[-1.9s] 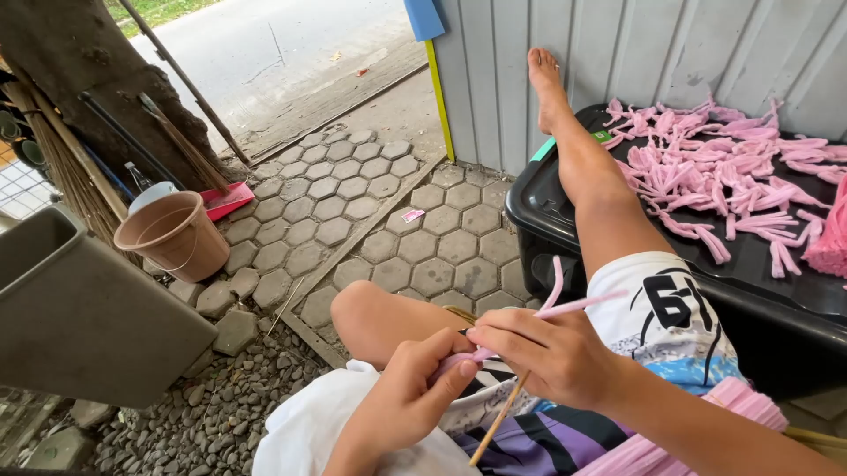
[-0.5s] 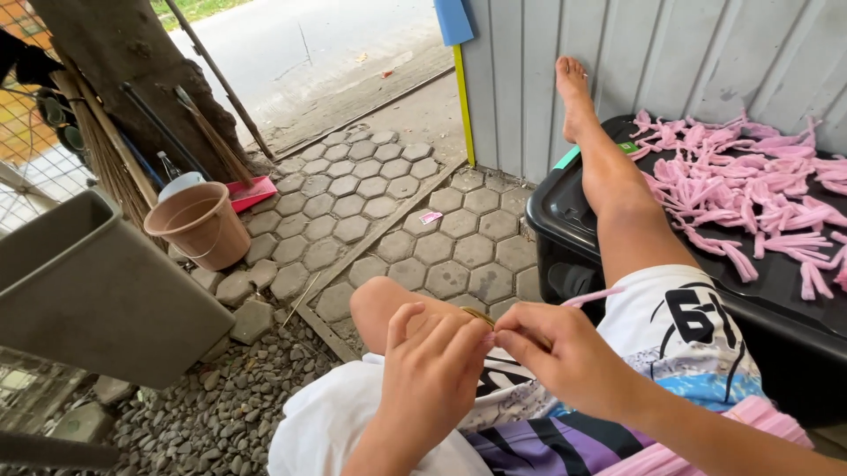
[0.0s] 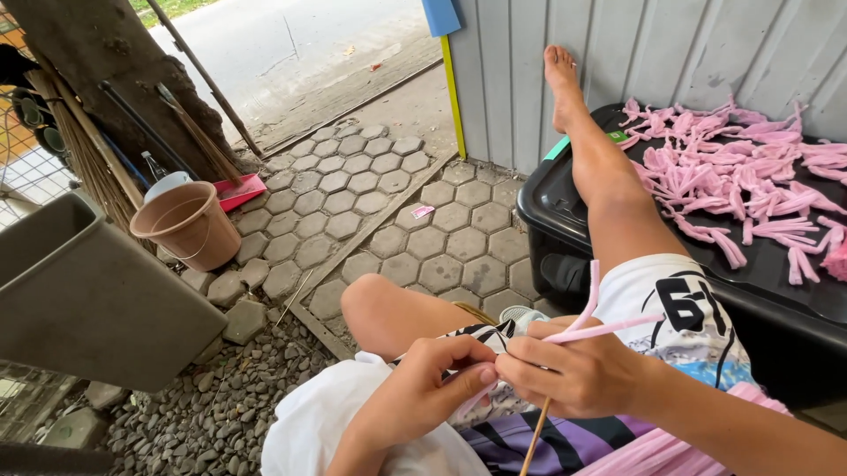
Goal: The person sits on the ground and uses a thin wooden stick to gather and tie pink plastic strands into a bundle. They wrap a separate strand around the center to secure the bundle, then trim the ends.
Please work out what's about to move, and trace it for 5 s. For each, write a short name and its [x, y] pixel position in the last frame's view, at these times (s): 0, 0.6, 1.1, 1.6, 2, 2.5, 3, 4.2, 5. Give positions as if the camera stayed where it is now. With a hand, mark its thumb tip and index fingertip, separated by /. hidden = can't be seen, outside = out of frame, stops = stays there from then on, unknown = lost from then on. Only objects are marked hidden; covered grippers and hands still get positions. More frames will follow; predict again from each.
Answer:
thin wooden stick: [543, 416] [505, 369] [502, 399] [495, 394] [497, 372] [500, 347] [502, 323] [517, 320] [470, 291]
small bunch of pink strands: [495, 374] [485, 321] [499, 363] [450, 325] [439, 313] [480, 336] [455, 328] [477, 324] [443, 317]
left hand: [495, 369]/[497, 379] [462, 327]/[478, 321] [488, 376]/[483, 381] [462, 324]/[452, 342] [455, 320]/[442, 336] [475, 336]/[466, 350] [456, 326]/[457, 330] [469, 335]/[477, 333] [436, 310]/[451, 310]
right hand: [510, 366]/[502, 363] [506, 320]/[498, 316] [498, 339]/[514, 350] [477, 346]/[476, 342] [492, 321]/[484, 305] [494, 350]/[475, 345] [491, 373]/[481, 349] [459, 277]/[473, 267] [496, 308]/[489, 307]

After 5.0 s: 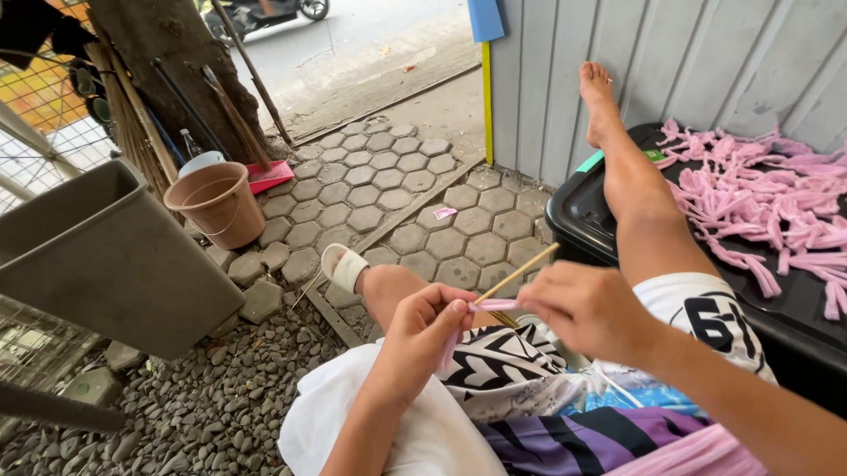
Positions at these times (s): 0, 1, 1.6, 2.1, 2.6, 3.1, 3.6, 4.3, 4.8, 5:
thin wooden stick: [500, 286] [558, 358] [553, 351] [551, 353] [549, 361] [554, 366] [546, 329] [531, 288] [525, 289] [533, 307]
small bunch of pink strands: [471, 308] [518, 347] [516, 346] [511, 345] [510, 353] [512, 353] [502, 324] [499, 308] [506, 317] [509, 343]
left hand: [466, 300]/[479, 302] [511, 353]/[508, 360] [516, 345]/[504, 357] [512, 346]/[501, 356] [513, 357]/[495, 363] [520, 361]/[501, 369] [516, 330]/[489, 349] [500, 308]/[490, 325] [500, 323]/[497, 341] [504, 336]/[504, 367]
right hand: [526, 304]/[518, 303] [534, 275]/[544, 276] [543, 289]/[550, 293] [539, 345]/[541, 346] [529, 361]/[530, 356] [542, 344]/[549, 355] [527, 330]/[534, 340] [525, 300]/[527, 313] [519, 309]/[521, 312] [515, 326]/[507, 332]

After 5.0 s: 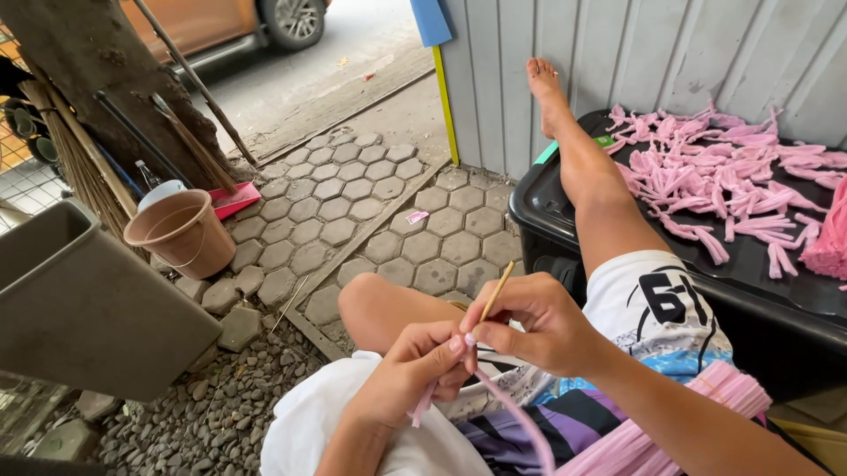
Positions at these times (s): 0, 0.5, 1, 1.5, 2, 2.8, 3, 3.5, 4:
thin wooden stick: [487, 308] [477, 293] [486, 311] [496, 341] [466, 320] [426, 293] [431, 297] [440, 300] [449, 301]
small bunch of pink strands: [467, 346] [465, 325] [474, 345] [476, 377] [466, 329] [445, 320] [441, 309] [451, 313] [467, 328]
left hand: [464, 340]/[468, 370] [458, 323]/[465, 349] [472, 336]/[466, 373] [486, 353]/[493, 396] [472, 323]/[475, 338] [451, 311]/[467, 338] [451, 314]/[458, 327] [457, 324]/[455, 325] [456, 313]/[414, 279]
right hand: [469, 330]/[463, 336] [470, 317]/[471, 315] [482, 332]/[476, 332] [494, 338]/[492, 347] [484, 311]/[471, 320] [478, 324]/[476, 321] [481, 328]/[480, 325] [482, 343]/[480, 369] [481, 332]/[470, 339]

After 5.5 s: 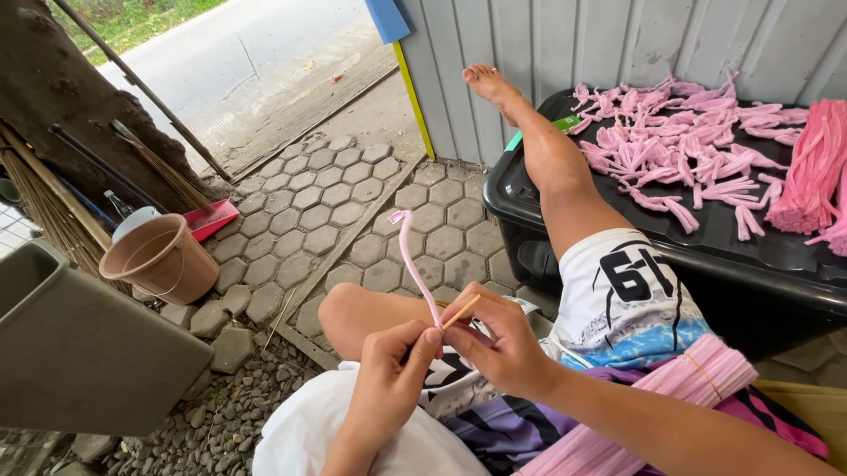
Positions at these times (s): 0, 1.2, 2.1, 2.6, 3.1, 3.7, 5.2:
thin wooden stick: [450, 321] [476, 308] [462, 310] [459, 318] [442, 300] [466, 350] [483, 375]
small bunch of pink strands: [438, 328] [453, 324] [437, 323] [434, 327] [423, 322] [450, 342] [456, 366]
left hand: [437, 330]/[437, 363] [435, 337]/[436, 349] [449, 327]/[450, 325] [439, 332]/[447, 333] [419, 317]/[432, 327] [446, 346]/[447, 373] [465, 373]/[459, 378]
right hand: [442, 329]/[442, 329] [464, 321]/[461, 325] [436, 339]/[436, 356] [492, 293]/[486, 290] [453, 378]/[446, 376] [463, 290]/[492, 301] [462, 308]/[466, 317]

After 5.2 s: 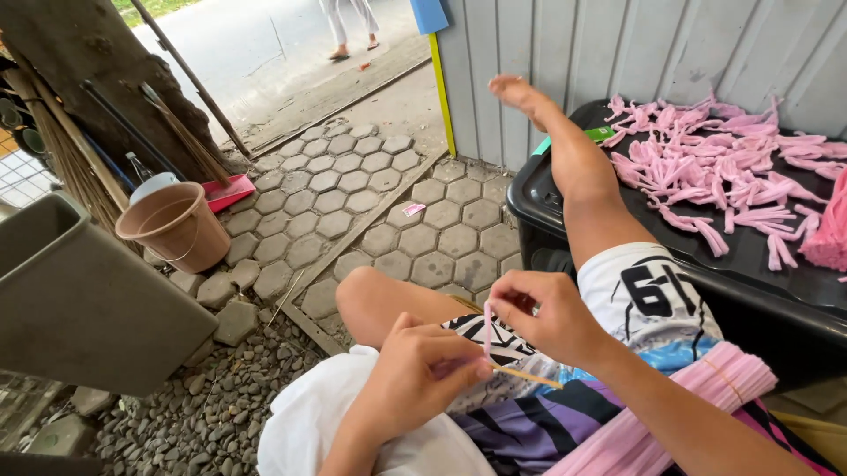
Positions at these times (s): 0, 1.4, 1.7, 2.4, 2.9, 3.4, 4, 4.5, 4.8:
thin wooden stick: [510, 372] [493, 314] [493, 309] [493, 298] [493, 291] [516, 310] [530, 311] hidden hidden
small bunch of pink strands: [482, 360] [468, 321] [492, 350] [491, 351] [475, 306] [486, 347] [493, 346] [472, 344] [477, 353]
left hand: [492, 367]/[484, 372] [468, 320]/[460, 343] [489, 353]/[480, 359] [487, 352]/[476, 363] [468, 315]/[458, 325] [494, 327]/[490, 359] [481, 332]/[483, 346] [463, 325]/[451, 337] [477, 331]/[456, 344]
right hand: [491, 302]/[494, 312] [495, 333]/[495, 345] [510, 325]/[513, 336] [502, 337]/[505, 343] [493, 303]/[491, 309] [508, 319]/[507, 312] [533, 320]/[522, 310] [500, 324]/[499, 317] [489, 327]/[496, 329]

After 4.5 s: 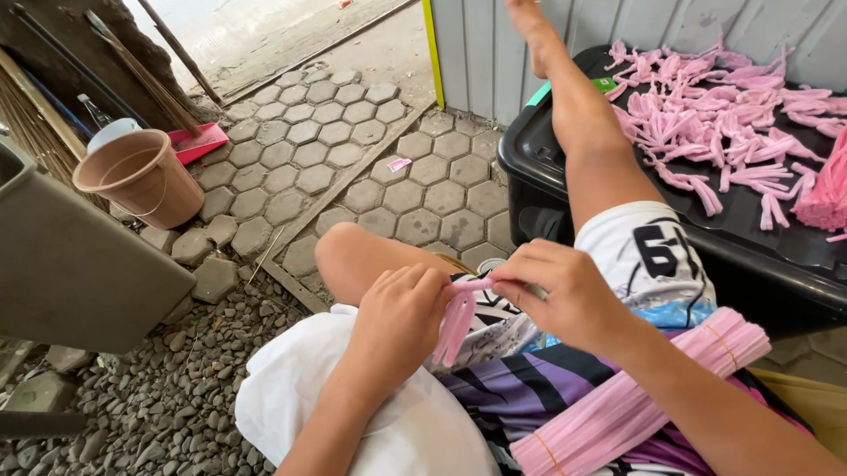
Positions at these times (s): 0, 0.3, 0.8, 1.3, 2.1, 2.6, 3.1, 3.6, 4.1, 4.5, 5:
thin wooden stick: hidden hidden hidden [505, 295] [468, 258] [435, 247] [451, 279] [449, 272] [458, 303] [475, 319] [449, 260]
small bunch of pink strands: [461, 307] [465, 316] [475, 295] [465, 308] [473, 281] [450, 278] [457, 299] [463, 297] [476, 319] [479, 319] [461, 295]
left hand: [451, 287]/[438, 299] [466, 294]/[443, 307] [465, 293]/[450, 308] [459, 293]/[449, 301] [453, 275]/[458, 293] [437, 271]/[434, 287] [430, 301]/[421, 314] [446, 294]/[457, 292] [465, 311]/[470, 312] [467, 326]/[480, 325] [441, 285]/[445, 288]
right hand: [491, 286]/[490, 279] [480, 290]/[486, 292] [480, 296]/[480, 301] [469, 288]/[472, 286] [510, 269]/[513, 289] [507, 272]/[498, 281] [501, 282]/[501, 290] [507, 277]/[502, 285] [522, 313]/[524, 320] [515, 280]/[525, 292] [510, 270]/[507, 275]

